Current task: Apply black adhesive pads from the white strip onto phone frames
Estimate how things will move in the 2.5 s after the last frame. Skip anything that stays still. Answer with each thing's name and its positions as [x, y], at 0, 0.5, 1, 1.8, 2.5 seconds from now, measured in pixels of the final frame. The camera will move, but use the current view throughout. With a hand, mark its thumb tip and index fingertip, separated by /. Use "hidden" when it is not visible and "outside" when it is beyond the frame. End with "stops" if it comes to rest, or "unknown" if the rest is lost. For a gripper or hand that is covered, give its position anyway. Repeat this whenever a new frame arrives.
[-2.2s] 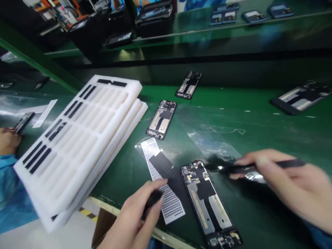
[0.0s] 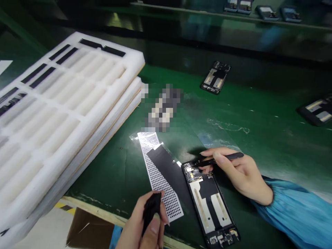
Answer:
black tweezers: [218, 160] [217, 162] [259, 172] hidden hidden
black phone frame: [209, 204] [209, 204] [208, 200] [207, 193] [206, 189]
right hand: [212, 154]/[204, 171] [210, 159]/[201, 169] [247, 164]/[230, 162] [257, 197]/[245, 199] [232, 226]/[231, 198]

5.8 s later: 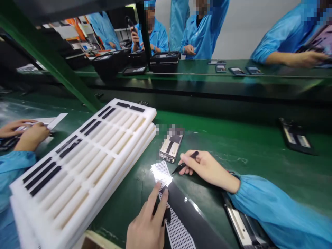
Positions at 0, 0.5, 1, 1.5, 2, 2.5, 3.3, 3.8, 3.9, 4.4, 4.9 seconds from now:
black tweezers: [185, 163] [191, 165] [192, 189] [197, 195] [211, 153] [224, 143] [223, 143] [232, 156] [230, 156] [229, 157] [238, 143]
small black plastic parts: [165, 214] [153, 205] [160, 209] [160, 210] [152, 193] hidden hidden [198, 162] [198, 162] [200, 165] [179, 178]
left hand: [153, 216]/[167, 193] [159, 202]/[161, 187] [144, 195]/[168, 191] [156, 197]/[171, 192] [159, 185]/[159, 175] [183, 169]/[196, 158] [180, 168]/[196, 156] [203, 163]/[207, 159] [205, 163]/[209, 160] [205, 165]/[211, 160] [186, 185]/[184, 164]
right hand: [179, 154]/[180, 165] [184, 159]/[177, 177] [190, 182]/[178, 185] [191, 194]/[178, 186] [209, 143]/[207, 153] [221, 136]/[216, 144] [220, 137]/[213, 144] [229, 150]/[218, 161] [229, 152]/[217, 163] [226, 153]/[218, 159] [233, 139]/[226, 147]

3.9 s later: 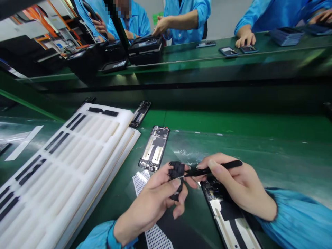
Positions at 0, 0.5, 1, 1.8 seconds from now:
black tweezers: [213, 169] [211, 171] [223, 150] outside
small black plastic parts: [176, 178] [178, 181] [154, 200] hidden
left hand: [183, 179]/[190, 172] [184, 182]/[191, 173] [161, 210]/[161, 180] outside
right hand: [210, 164]/[198, 178] [208, 165]/[198, 173] [217, 145]/[210, 155] outside

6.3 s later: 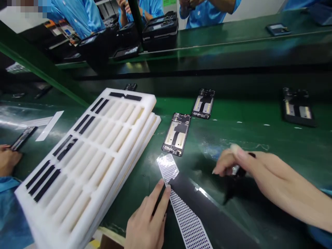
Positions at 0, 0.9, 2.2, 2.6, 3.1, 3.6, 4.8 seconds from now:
black tweezers: [238, 176] [207, 187] [248, 142] [243, 141] [242, 142] [244, 141] [270, 161]
small black plastic parts: hidden [163, 201] hidden hidden hidden [199, 151] [220, 164]
left hand: [157, 211]/[169, 190] [169, 199]/[178, 184] [187, 174]/[205, 155] [192, 164]/[208, 146] [192, 165]/[207, 147] [202, 154]/[204, 145] [225, 162]/[235, 155]
right hand: [219, 145]/[213, 173] [201, 176]/[188, 178] [243, 135]/[234, 144] [239, 137]/[228, 144] [237, 137]/[227, 143] [241, 135]/[230, 144] [260, 159]/[246, 160]

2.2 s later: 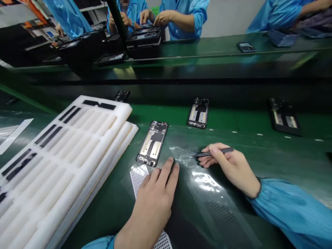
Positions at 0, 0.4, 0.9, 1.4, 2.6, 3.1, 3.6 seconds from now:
black tweezers: [214, 152] [211, 151] [210, 152] [211, 151] [224, 174] [208, 196] outside
small black plastic parts: hidden hidden hidden [170, 163] [183, 178] [124, 240] hidden
left hand: [158, 188]/[177, 166] [166, 176]/[183, 156] [166, 176]/[182, 157] [173, 165]/[177, 156] [187, 176]/[198, 168] [136, 241]/[142, 209] outside
right hand: [208, 146]/[203, 154] [206, 147]/[199, 154] [205, 147]/[198, 152] [208, 146]/[200, 153] [217, 172]/[205, 174] [201, 187]/[195, 198] outside

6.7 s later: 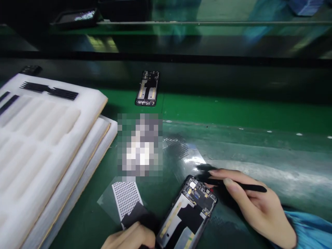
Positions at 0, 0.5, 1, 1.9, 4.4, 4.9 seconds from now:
black tweezers: [233, 185] [234, 186] [253, 187] hidden hidden outside
black phone frame: [148, 88] [148, 88] [148, 88] [148, 88] [211, 120] outside
right hand: [224, 181]/[211, 177] [223, 182]/[211, 180] [240, 182]/[226, 177] outside [218, 121]/[235, 137] unknown

